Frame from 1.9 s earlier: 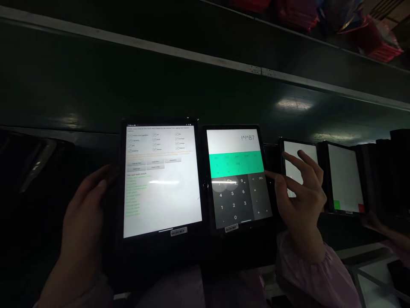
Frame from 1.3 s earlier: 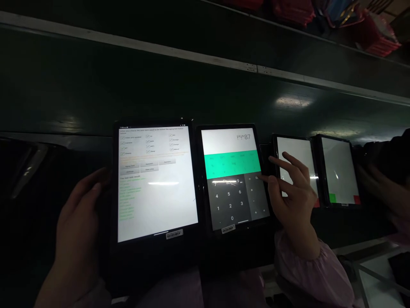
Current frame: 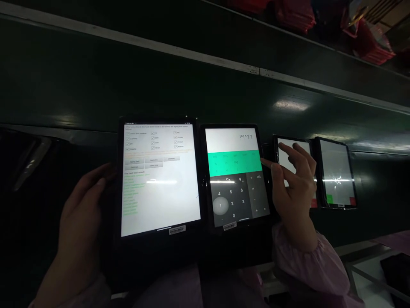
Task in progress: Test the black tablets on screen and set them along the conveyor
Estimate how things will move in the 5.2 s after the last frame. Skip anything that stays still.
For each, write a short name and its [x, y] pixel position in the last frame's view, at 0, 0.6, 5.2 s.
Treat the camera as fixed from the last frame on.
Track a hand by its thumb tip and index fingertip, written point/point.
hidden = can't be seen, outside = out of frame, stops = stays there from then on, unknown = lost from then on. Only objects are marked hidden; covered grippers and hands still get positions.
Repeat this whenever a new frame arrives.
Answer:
right hand: [272, 164]/[257, 162] [259, 165]/[246, 163] unknown

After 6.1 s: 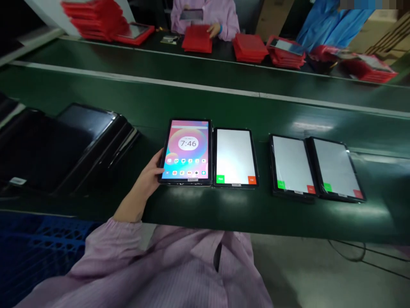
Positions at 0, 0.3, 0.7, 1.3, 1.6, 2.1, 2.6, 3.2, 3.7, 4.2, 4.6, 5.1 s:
black tablet: [187, 151] [186, 150] [185, 148] [183, 143] [185, 148] [188, 151] [186, 148] [185, 147] [184, 143] [183, 143] [184, 144] [187, 147]
left hand: [166, 166]/[167, 148] [158, 135]/[165, 131] [155, 134]/[165, 132] [156, 131]/[165, 132] [163, 140]/[167, 133] [174, 149]/[170, 134] [168, 146]/[169, 135] [164, 143]/[168, 134] [164, 142]/[168, 131] [165, 144]/[167, 131] [166, 147]/[167, 131] [175, 152]/[171, 134]

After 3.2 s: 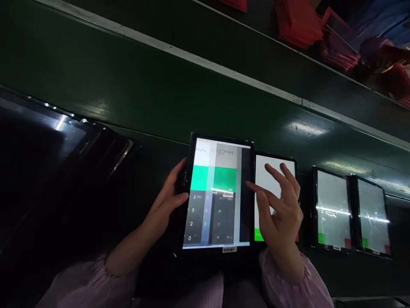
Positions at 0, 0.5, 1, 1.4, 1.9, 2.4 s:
left hand: [189, 188]/[187, 159] [188, 188]/[190, 159] [190, 190]/[189, 159] [189, 193]/[189, 160] [204, 201]/[190, 157] [196, 197]/[189, 159]
right hand: [258, 188]/[244, 184] [243, 181]/[236, 168] [256, 178]/[243, 167] [254, 178]/[242, 167] [252, 178]/[240, 166] [242, 170]/[235, 155]

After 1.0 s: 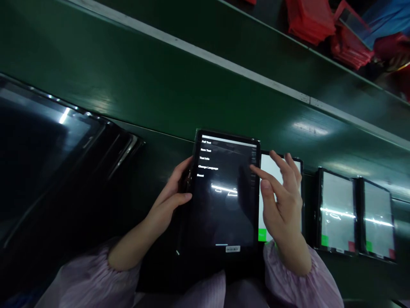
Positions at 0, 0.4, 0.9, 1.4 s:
left hand: [194, 189]/[194, 156] [193, 192]/[193, 157] [208, 200]/[194, 154] [200, 195]/[193, 157]
right hand: [263, 179]/[248, 166] [261, 179]/[247, 166] [258, 178]/[245, 166] [247, 170]/[241, 154]

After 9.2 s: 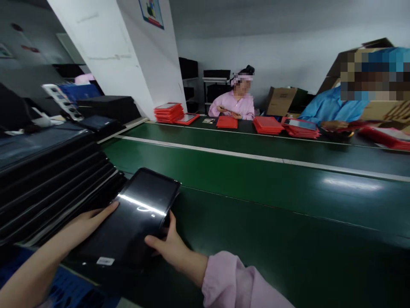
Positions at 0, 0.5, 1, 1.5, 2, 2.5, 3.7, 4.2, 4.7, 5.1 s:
black tablet: hidden [163, 213] [211, 233] [214, 236] [218, 225] [219, 226] [227, 222] [229, 219] [230, 215] [229, 214]
black tablet: [133, 218] [185, 231] [288, 258] [287, 258] [287, 258] [288, 260] [277, 235] [277, 235] [277, 227] [272, 221]
left hand: [118, 197]/[112, 215] [168, 212]/[160, 212] [191, 216]/[190, 211] [233, 209]/[230, 196] [234, 204]/[229, 197] [213, 195]/[206, 190] [218, 207]/[207, 195] unknown
right hand: [144, 243]/[164, 210] [199, 237]/[193, 217] [303, 251]/[295, 251] [298, 229]/[302, 223] [301, 227]/[301, 224] [306, 236]/[305, 228] [302, 227]/[301, 231] [308, 229]/[306, 232] [300, 224]/[301, 221] [296, 268]/[300, 292]

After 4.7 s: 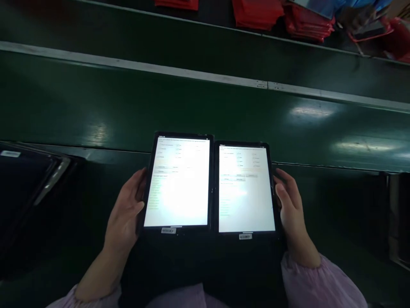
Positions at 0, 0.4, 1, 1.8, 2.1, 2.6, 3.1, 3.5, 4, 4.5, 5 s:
left hand: [145, 195]/[141, 169] [155, 215]/[143, 169] [158, 197]/[139, 166] [157, 213]/[144, 172] [154, 209]/[143, 171] [154, 213]/[144, 170] [146, 202]/[136, 171] [133, 193]/[131, 173] [131, 192]/[130, 175] [132, 191]/[132, 176] [133, 192]/[134, 178]
right hand: [275, 182]/[275, 173] [258, 246]/[257, 262] [258, 238]/[255, 250] [230, 247]/[233, 255] [233, 245]/[238, 258] [232, 239]/[235, 253] [265, 200]/[257, 208] [261, 187]/[254, 197] [265, 188]/[256, 197] [242, 204]/[230, 208] [270, 189]/[264, 206]

